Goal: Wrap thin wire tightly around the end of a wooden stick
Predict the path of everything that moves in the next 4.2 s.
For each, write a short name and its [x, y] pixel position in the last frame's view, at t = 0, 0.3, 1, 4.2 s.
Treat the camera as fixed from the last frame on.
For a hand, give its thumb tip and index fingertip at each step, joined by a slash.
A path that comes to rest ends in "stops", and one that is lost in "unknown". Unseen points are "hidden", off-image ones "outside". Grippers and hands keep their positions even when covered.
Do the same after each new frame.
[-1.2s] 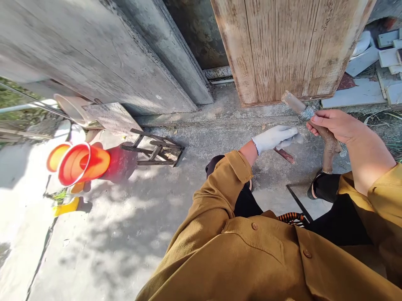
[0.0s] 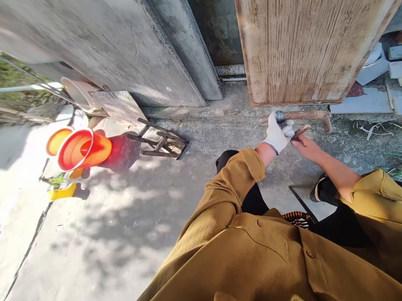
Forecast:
light brown hooked wooden stick: [300, 115] [293, 137] [281, 174] [281, 174]
dark reddish straight wooden stick: [300, 132] [293, 143] [321, 118] [326, 141]
thin silver wire: [284, 122] [288, 122] [298, 123] [296, 134]
right hand: [287, 143]/[285, 140] [289, 139]/[291, 141] [303, 123]/[310, 127] [323, 150]/[319, 153]

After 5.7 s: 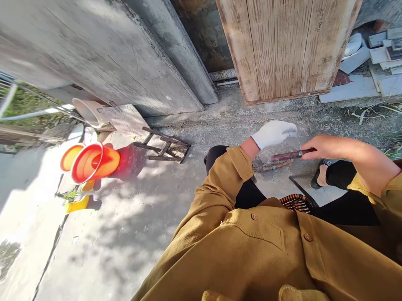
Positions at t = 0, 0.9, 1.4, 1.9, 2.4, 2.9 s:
dark reddish straight wooden stick: [298, 154] [301, 140] [307, 147] [310, 104] [301, 130] [305, 126]
thin silver wire: [293, 133] [293, 133] [295, 136] [295, 134] [294, 119] [297, 125]
left hand: [289, 133]/[295, 133] [296, 135]/[296, 139] [296, 138]/[299, 141] [298, 134]/[298, 139] [295, 121]/[298, 124] [295, 128]/[295, 133]
right hand: [301, 156]/[306, 158] [302, 143]/[309, 147] [311, 149]/[320, 153] [307, 108]/[312, 118] [303, 134]/[314, 137] [306, 129]/[315, 133]

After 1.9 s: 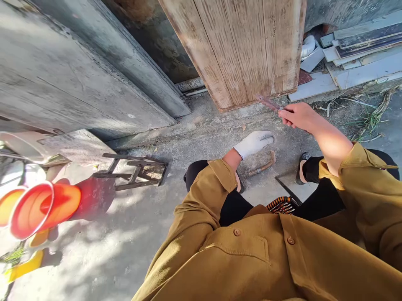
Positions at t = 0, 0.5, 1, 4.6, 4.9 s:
dark reddish straight wooden stick: [278, 109] [275, 134] [279, 128] [282, 115] [283, 113]
thin silver wire: [270, 139] [267, 124] [271, 129] [266, 124] [273, 133]
left hand: [273, 140]/[274, 143] [268, 126]/[272, 128] [269, 132]/[271, 137] [268, 126]/[271, 129] [274, 135]/[275, 139]
right hand: [276, 113]/[283, 122] [278, 139]/[288, 140] [281, 131]/[289, 134] [275, 120]/[281, 124] [284, 118]/[292, 121]

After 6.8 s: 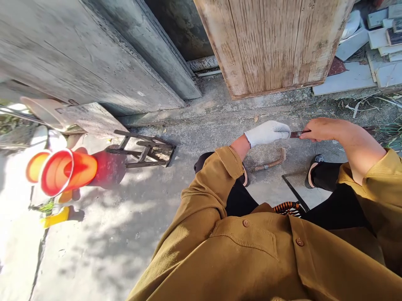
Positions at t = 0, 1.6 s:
dark reddish straight wooden stick: [299, 134] [302, 122]
right hand: [298, 136]/[311, 141] [302, 125]/[311, 128]

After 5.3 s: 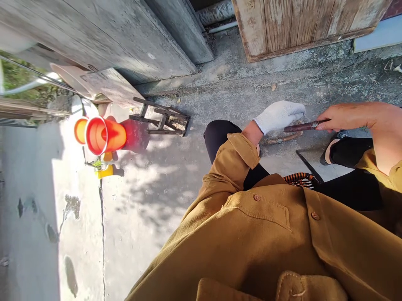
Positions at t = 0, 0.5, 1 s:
dark reddish straight wooden stick: hidden [335, 83] [320, 113]
thin silver wire: [301, 113] [310, 121] [305, 108]
left hand: [297, 116]/[302, 119] [310, 122]/[312, 127] [303, 113]/[307, 118]

